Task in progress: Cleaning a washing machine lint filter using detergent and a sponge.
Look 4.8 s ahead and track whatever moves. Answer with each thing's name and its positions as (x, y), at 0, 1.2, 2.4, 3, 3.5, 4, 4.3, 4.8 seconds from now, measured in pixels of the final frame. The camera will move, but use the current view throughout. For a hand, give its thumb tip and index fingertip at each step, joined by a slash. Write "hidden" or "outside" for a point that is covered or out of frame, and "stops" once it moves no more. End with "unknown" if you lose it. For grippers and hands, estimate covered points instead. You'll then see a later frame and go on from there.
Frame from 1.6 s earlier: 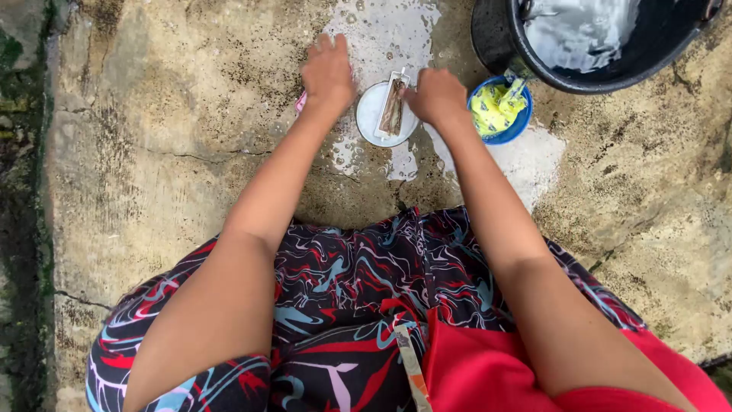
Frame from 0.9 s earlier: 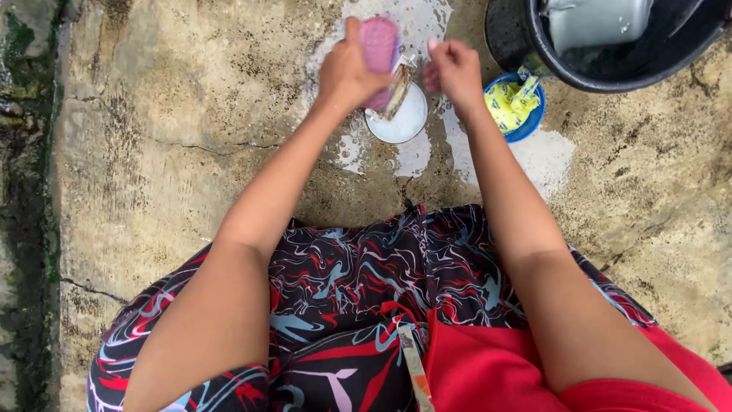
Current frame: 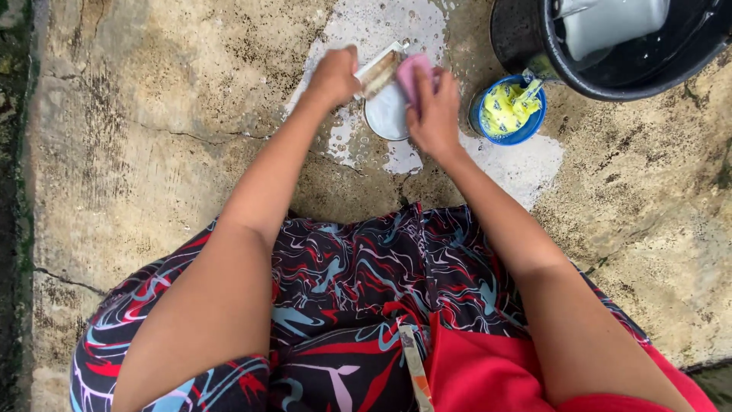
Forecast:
pink scrub brush with purple bristles: (416, 80) (404, 58) (391, 51) (392, 54) (373, 31) outside outside (390, 16)
white mesh lint filter: (377, 71) (370, 75) (369, 79) (368, 79) (352, 44) (374, 23) outside (371, 56)
left hand: (355, 88)/(353, 76) (349, 103)/(351, 102) (353, 98)/(355, 95) (351, 88)/(352, 86) (351, 14)/(374, 6) (358, 1)/outside outside (351, 9)/(379, 12)
right hand: (420, 110)/(426, 61) (400, 86)/(385, 61) (393, 86)/(369, 59) (382, 80)/(375, 46) (366, 51)/(373, 5) (383, 3)/outside (370, 1)/outside (374, 38)/outside

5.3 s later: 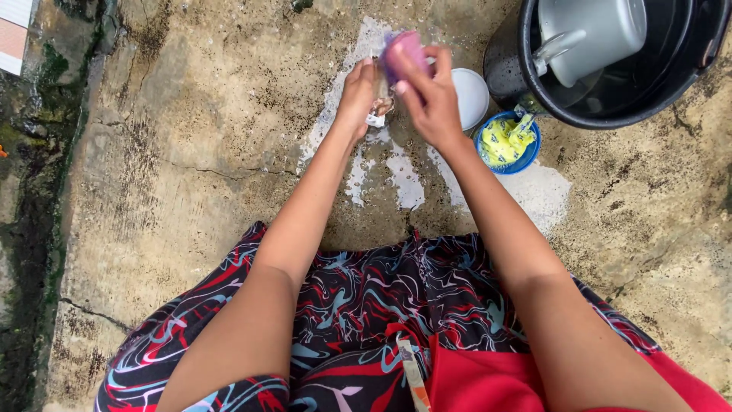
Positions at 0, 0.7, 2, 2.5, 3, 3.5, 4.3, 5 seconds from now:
pink scrub brush with purple bristles: (405, 61) (407, 54) (382, 74) (388, 52) (430, 67) (424, 89) (388, 106) (375, 108)
white mesh lint filter: (379, 94) (379, 83) (355, 41) (347, 47) (349, 47) (363, 117) (363, 126) (392, 98)
left hand: (369, 63)/(388, 67) (377, 64)/(378, 44) (351, 28)/(377, 24) (335, 16)/(348, 4) (351, 29)/(355, 26) (375, 135)/(363, 124) (365, 155)/(345, 139) (366, 130)/(360, 114)
right hand: (405, 78)/(404, 45) (397, 82)/(390, 50) (384, 95)/(380, 67) (384, 90)/(372, 55) (426, 60)/(435, 26) (419, 93)/(425, 61) (380, 126)/(377, 98) (382, 116)/(378, 93)

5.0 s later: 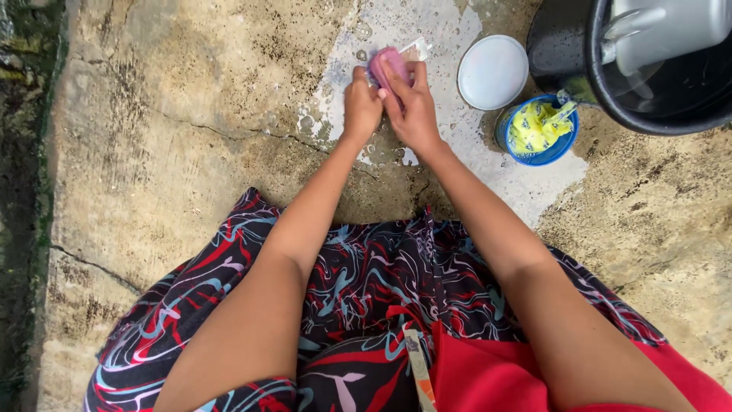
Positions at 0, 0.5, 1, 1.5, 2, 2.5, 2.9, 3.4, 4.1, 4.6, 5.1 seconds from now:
pink scrub brush with purple bristles: (389, 70) (420, 58) (393, 75) (446, 47) (390, 77) (400, 47) (424, 43) (431, 17) outside (399, 23) outside
white mesh lint filter: (407, 57) (387, 80) (383, 71) (390, 73) (382, 62) (377, 73) (395, 53) (404, 14) outside outside (377, 35)
left hand: (375, 93)/(370, 74) (368, 86)/(367, 80) (373, 81)/(369, 79) (354, 109)/(378, 93) (376, 98)/(365, 91) (379, 100)/(369, 92) (391, 73)/(385, 66) (404, 69)/(404, 19) (407, 43)/outside outside outside
right hand: (396, 80)/(393, 52) (398, 78)/(389, 57) (394, 84)/(391, 60) (444, 45)/(457, 12) (387, 103)/(372, 82) (391, 79)/(377, 60) (424, 39)/(436, 7) (407, 57)/(401, 16) outside (381, 49)/outside (395, 13)/outside

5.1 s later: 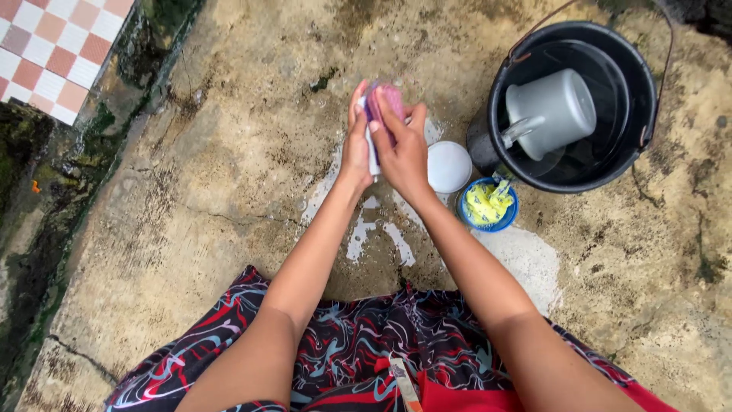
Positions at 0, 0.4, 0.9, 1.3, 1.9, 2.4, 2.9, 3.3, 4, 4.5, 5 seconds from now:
pink scrub brush with purple bristles: (385, 108) (382, 109) (393, 111) (417, 90) (392, 116) (401, 106) (413, 142) (409, 168) stops
white mesh lint filter: (368, 136) (368, 125) (384, 126) (405, 144) (380, 128) (385, 132) (385, 121) (389, 115) (405, 96) (409, 97) (405, 90)
left hand: (361, 103)/(365, 81) (355, 87)/(366, 66) (376, 92)/(372, 67) (398, 108)/(399, 83) (375, 100)/(374, 76) (378, 100)/(379, 77) (369, 91)/(379, 69) (374, 83)/(396, 74) (402, 100)/(392, 98) (408, 95)/(409, 94) (405, 89)/(406, 85)
right hand: (378, 121)/(384, 90) (370, 125)/(372, 90) (403, 97)/(418, 65) (423, 85)/(441, 54) (400, 106)/(413, 76) (395, 107)/(408, 76) (406, 146)/(413, 122) (405, 123)/(406, 120) (406, 109)/(410, 98) (413, 101)/(415, 96) (403, 105)/(413, 95)

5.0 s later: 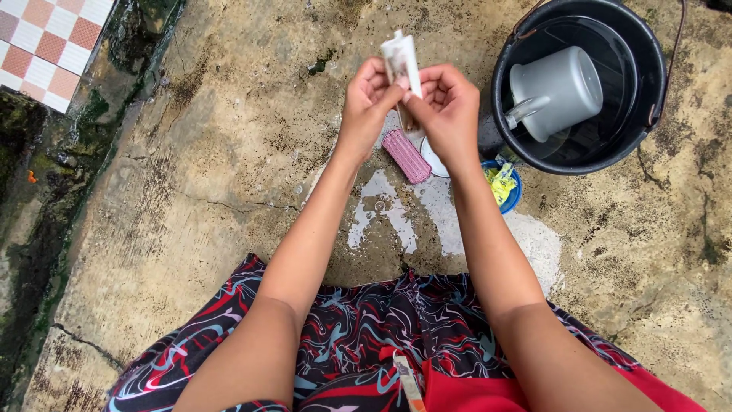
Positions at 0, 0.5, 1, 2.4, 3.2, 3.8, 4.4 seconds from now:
white mesh lint filter: (404, 78) (386, 75) (402, 75) (385, 72) (373, 100) (355, 92) (361, 103)
left hand: (404, 77)/(405, 73) (387, 81)/(382, 60) (393, 83)/(413, 70) (381, 73)/(385, 45) (382, 104)/(373, 73) (351, 85)/(347, 63) (356, 91)/(359, 75)
right hand: (402, 94)/(412, 83) (399, 102)/(399, 88) (420, 78)/(427, 68) (399, 99)/(401, 90) (425, 105)/(436, 99) (514, 138)/(520, 141) (586, 138)/(601, 123)

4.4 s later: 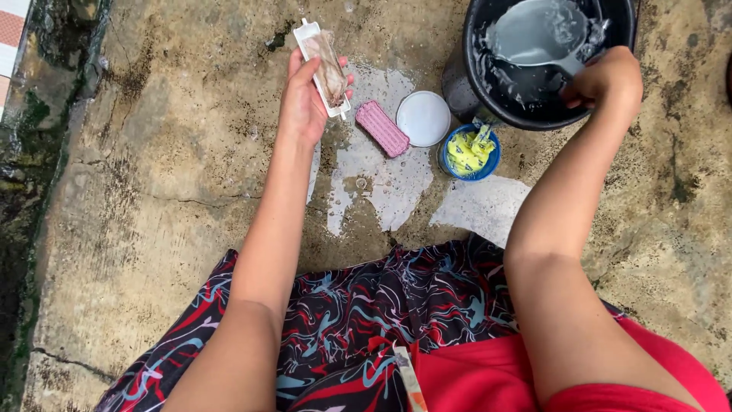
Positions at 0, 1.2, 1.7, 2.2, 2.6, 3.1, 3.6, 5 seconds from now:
pink scrub brush with purple bristles: (382, 129) (382, 129) (382, 129) (370, 136) (331, 126) (350, 134) (336, 137) (329, 146)
white mesh lint filter: (323, 70) (289, 89) (291, 104) (294, 79) (296, 75) (338, 128) (336, 149) (339, 139)
gray plastic water dipper: (538, 34) (360, 51) (374, 55) (369, 67) stops
left hand: (315, 56)/(317, 37) (280, 75)/(279, 59) (281, 87)/(277, 75) (264, 61)/(301, 52) (272, 58)/(285, 40) (342, 138)/(337, 112) (341, 180)/(313, 150) (326, 167)/(318, 143)
right hand: (561, 91)/(576, 74) (404, 43)/(404, 75) (405, 73)/(424, 84) (371, 160)/(363, 126) (361, 118)/(357, 91) (362, 131)/(364, 111) (353, 152)/(351, 130) (345, 173)/(331, 158)

